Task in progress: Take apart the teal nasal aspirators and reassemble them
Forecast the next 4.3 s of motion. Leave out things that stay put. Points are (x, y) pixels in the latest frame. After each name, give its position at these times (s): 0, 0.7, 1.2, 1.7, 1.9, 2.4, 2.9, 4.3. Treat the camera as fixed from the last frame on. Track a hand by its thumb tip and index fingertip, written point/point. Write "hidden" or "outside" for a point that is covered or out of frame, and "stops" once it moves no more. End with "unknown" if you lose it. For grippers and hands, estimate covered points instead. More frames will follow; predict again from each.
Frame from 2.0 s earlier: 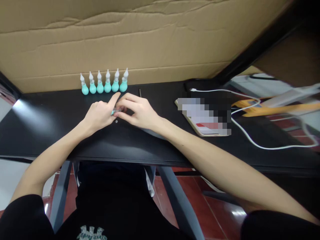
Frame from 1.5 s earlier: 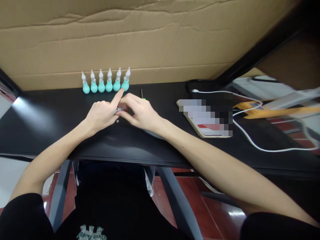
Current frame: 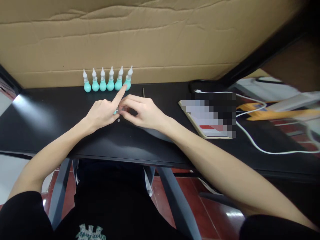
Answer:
teal aspirator bulb: (115, 112) hidden hidden (113, 109) (109, 106) (110, 106) (114, 111) (102, 99)
clear aspirator chamber: (119, 111) (122, 111) (121, 114) (119, 107) (114, 103) (114, 104) (118, 110) (130, 99)
small round valve: hidden hidden hidden (130, 105) (127, 110) (122, 120) stops
left hand: (115, 112)/(120, 88) (114, 113)/(124, 90) (116, 114)/(124, 90) (115, 109)/(118, 87) (109, 105)/(113, 84) (109, 105)/(113, 87) (116, 109)/(125, 90) (103, 107)/(116, 87)
right hand: (122, 112)/(121, 113) (125, 113)/(122, 114) (124, 113)/(125, 115) (130, 105)/(131, 108) (128, 114)/(127, 115) (125, 117)/(122, 120) (118, 109)/(116, 113) (126, 91)/(129, 95)

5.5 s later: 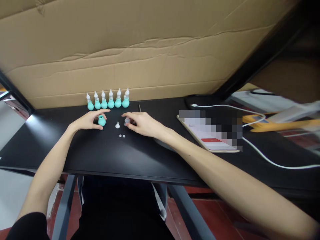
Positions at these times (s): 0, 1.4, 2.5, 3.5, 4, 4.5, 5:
left hand: (103, 128)/(110, 112) (87, 107)/(81, 102) (77, 96)/(81, 99) (73, 96)/(78, 99) (72, 96)/(78, 99) unknown
right hand: (127, 123)/(120, 118) (123, 90)/(123, 84) (119, 101)/(120, 100) (120, 100)/(119, 99) (120, 102)/(121, 102) (124, 98)/(125, 97) (129, 99)/(127, 97)

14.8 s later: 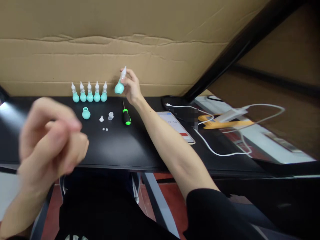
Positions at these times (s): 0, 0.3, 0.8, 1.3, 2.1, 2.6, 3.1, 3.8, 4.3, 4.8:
teal nasal aspirator: (121, 84) (104, 96) (101, 113) (95, 120) (93, 115) (95, 118) (95, 117) stops
white aspirator nozzle tip: (124, 71) (118, 88) (107, 112) (110, 117) (103, 112) (107, 116) (106, 116) (105, 114) (105, 119) (104, 117)
left hand: (69, 129)/(75, 133) (104, 103)/(99, 92) (98, 115)/(100, 111) (105, 124)/(101, 123) (105, 116)/(102, 113) (107, 119)/(102, 123) (106, 117)/(95, 126) (106, 115)/(97, 124) (107, 122)/(101, 125) (107, 120)/(98, 124)
right hand: (118, 80)/(118, 73) (104, 96)/(113, 91) (103, 113)/(102, 116) (106, 118)/(102, 121) (105, 116)/(100, 111) (112, 120)/(106, 119) (109, 119)/(106, 119) (107, 116)/(113, 124) (106, 122)/(111, 127) (106, 117)/(107, 123)

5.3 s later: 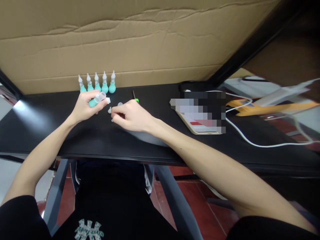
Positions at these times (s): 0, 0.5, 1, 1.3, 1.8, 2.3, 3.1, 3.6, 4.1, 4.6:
teal nasal aspirator: (96, 101) (97, 101) (98, 99) (100, 100) (100, 100) (95, 95) (96, 97) (97, 97) (98, 99) (102, 104)
white aspirator nozzle tip: (108, 101) (108, 101) (110, 97) (112, 98) (112, 99) (104, 93) (106, 96) (107, 95) (108, 97) (114, 106)
small round valve: hidden hidden hidden hidden hidden (110, 109) hidden hidden (113, 123) (113, 123)
left hand: (110, 103)/(103, 106) (111, 101)/(102, 108) (115, 97)/(109, 100) (117, 100)/(111, 104) (117, 100)/(109, 105) (109, 91)/(104, 97) (111, 93)/(105, 100) (111, 93)/(106, 100) (114, 96)/(107, 102) (118, 107)/(109, 111)
right hand: (114, 117)/(118, 122) (114, 114)/(114, 115) (115, 103)/(115, 107) (115, 103)/(115, 105) (115, 102)/(114, 104) (112, 111)/(109, 113) (113, 123)/(115, 127) (116, 120)/(114, 125) (112, 104)/(118, 106) (111, 109)/(109, 103)

